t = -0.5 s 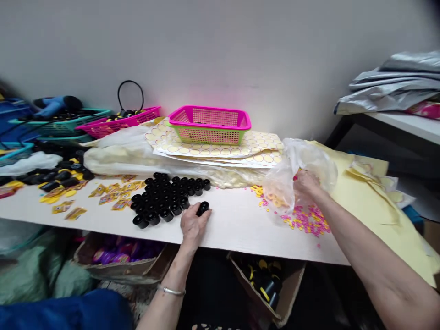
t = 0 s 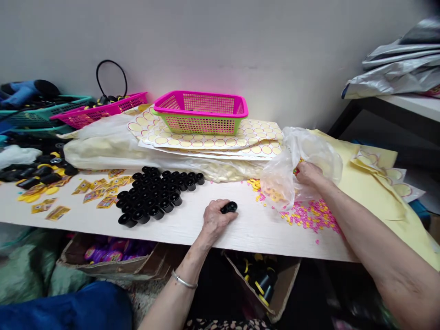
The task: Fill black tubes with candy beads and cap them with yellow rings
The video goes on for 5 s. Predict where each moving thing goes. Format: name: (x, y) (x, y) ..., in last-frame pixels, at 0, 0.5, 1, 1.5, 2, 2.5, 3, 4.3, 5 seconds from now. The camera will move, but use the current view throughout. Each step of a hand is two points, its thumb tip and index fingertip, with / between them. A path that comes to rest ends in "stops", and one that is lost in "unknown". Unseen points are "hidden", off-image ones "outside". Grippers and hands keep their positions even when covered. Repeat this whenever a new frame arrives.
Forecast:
small pink scoop: hidden (297, 171) (296, 174) (241, 208) (278, 190) (317, 170) (300, 172) (302, 172) (290, 181)
left hand: (235, 214)/(232, 204) (239, 214)/(236, 205) (241, 218)/(239, 207) (241, 217)/(240, 208) (241, 216)/(240, 209) (243, 222)/(238, 205) (232, 220)/(229, 211) stops
right hand: (299, 175)/(298, 173) (297, 174)/(292, 170) (291, 180)/(296, 171) (246, 210)/(238, 210) (241, 211)/(240, 214) (310, 172)/(311, 164) (294, 175)/(293, 175) (297, 175)/(295, 173) (287, 187)/(290, 176)

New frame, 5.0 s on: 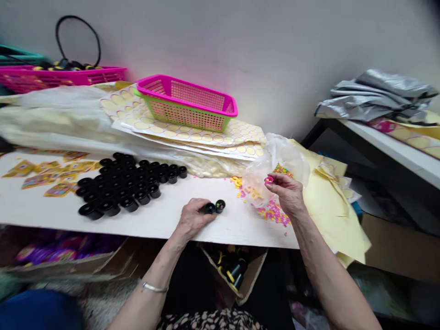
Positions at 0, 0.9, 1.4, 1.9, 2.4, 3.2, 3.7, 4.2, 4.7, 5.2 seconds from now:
small pink scoop: (269, 181) (278, 177) (282, 176) (276, 176) (274, 176) (276, 171) (221, 181) (247, 175) (269, 168) (275, 176)
black tube: (182, 171) (182, 171) (182, 171) (182, 171) (189, 179) (200, 193) (204, 194) stops
left hand: (215, 215)/(214, 204) (214, 216)/(215, 209) (212, 215)/(212, 201) (193, 192)/(190, 188) (188, 172)/(185, 171) (207, 197)/(204, 185) (209, 200)/(208, 190) (209, 201)/(209, 196) (191, 190)/(185, 182) (161, 192)/(160, 187)
right hand: (267, 185)/(270, 176) (218, 205)/(215, 210) (281, 176)/(279, 177) (275, 179)/(275, 180) (276, 179)/(273, 177) (274, 173)/(276, 172) (220, 187)/(217, 182) (208, 196)/(209, 196) (266, 172)/(267, 164) (271, 179)/(270, 178)

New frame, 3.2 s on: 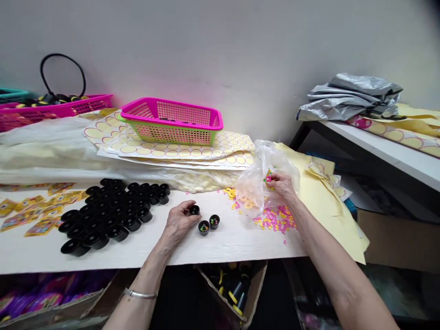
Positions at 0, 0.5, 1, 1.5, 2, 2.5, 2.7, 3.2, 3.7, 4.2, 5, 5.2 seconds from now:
small pink scoop: (269, 179) (213, 197) (238, 187) (260, 178) (269, 183) (248, 179) (206, 201) (191, 205) (269, 180) (268, 176) (197, 211) (209, 202)
left hand: (202, 214)/(198, 202) (205, 217)/(203, 206) (205, 218)/(203, 213) (184, 210)/(178, 202) (153, 216)/(151, 210) (195, 222)/(189, 207) (198, 221)/(194, 214) (191, 222)/(190, 214) (192, 219)/(189, 210) (193, 217)/(188, 208) (197, 221)/(196, 215) (195, 222)/(194, 218)
right hand: (267, 181)/(269, 179) (212, 203)/(209, 199) (202, 214)/(204, 213) (257, 182)/(258, 174) (266, 187)/(265, 186) (247, 186)/(248, 177) (205, 208)/(202, 205) (191, 210)/(187, 210) (269, 180)/(269, 181) (265, 177)/(267, 176) (198, 211)/(197, 215) (194, 217)/(195, 217)

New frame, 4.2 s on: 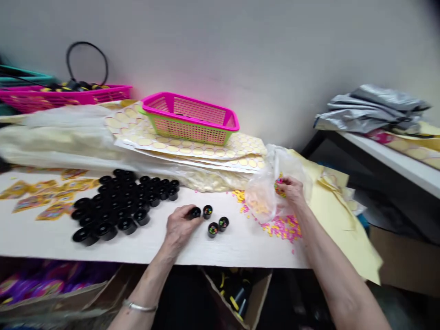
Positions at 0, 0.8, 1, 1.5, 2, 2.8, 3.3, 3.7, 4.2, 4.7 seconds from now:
small pink scoop: (280, 182) (208, 211) (222, 203) (257, 183) (255, 189) (251, 200) (209, 226) (238, 214) (266, 202) (289, 193)
left hand: (203, 217)/(198, 207) (207, 222)/(206, 215) (205, 223)/(203, 217) (196, 209)/(189, 201) (181, 194)/(173, 195) (201, 238)/(200, 229) (206, 234)/(207, 227) (199, 234)/(202, 233) (206, 235)/(205, 226) (207, 230)/(201, 220)
right hand: (277, 183)/(279, 182) (210, 212)/(208, 215) (205, 217)/(205, 217) (254, 188)/(253, 182) (273, 190)/(273, 191) (249, 209)/(249, 201) (212, 230)/(207, 235) (200, 238)/(203, 241) (206, 231)/(205, 232) (285, 192)/(284, 190)

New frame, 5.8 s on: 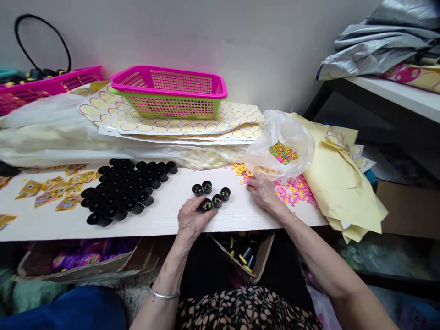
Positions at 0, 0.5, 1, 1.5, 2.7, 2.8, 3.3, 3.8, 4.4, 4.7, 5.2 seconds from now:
black tube: (207, 205) (208, 208) (226, 217) stops
left hand: (215, 209)/(209, 198) (216, 214)/(210, 203) (233, 225)/(227, 213) (236, 224)/(227, 212) (233, 218)/(227, 209) (233, 219)/(227, 209) (215, 211)/(210, 207) (221, 205)/(217, 193) (222, 206)/(217, 196) stops
right hand: (250, 185)/(249, 189) (239, 210)/(236, 214) (248, 201)/(245, 203) (248, 201)/(246, 203) (259, 206)/(256, 207) (281, 202)/(276, 204) (275, 200)/(272, 203) (256, 208)/(254, 212) (258, 208)/(256, 211) (242, 197)/(239, 200) (227, 191)/(226, 197)

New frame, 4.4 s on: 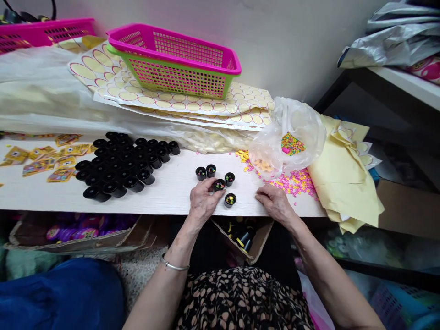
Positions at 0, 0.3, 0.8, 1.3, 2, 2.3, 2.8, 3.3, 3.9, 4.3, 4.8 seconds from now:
right hand: (260, 195)/(257, 198) (246, 183)/(243, 186) (231, 177)/(229, 182) (234, 176)/(230, 180) (261, 173)/(257, 174) (257, 172)/(254, 177) (246, 190)/(244, 194) (250, 182)/(247, 187) (223, 183)/(223, 189) stops

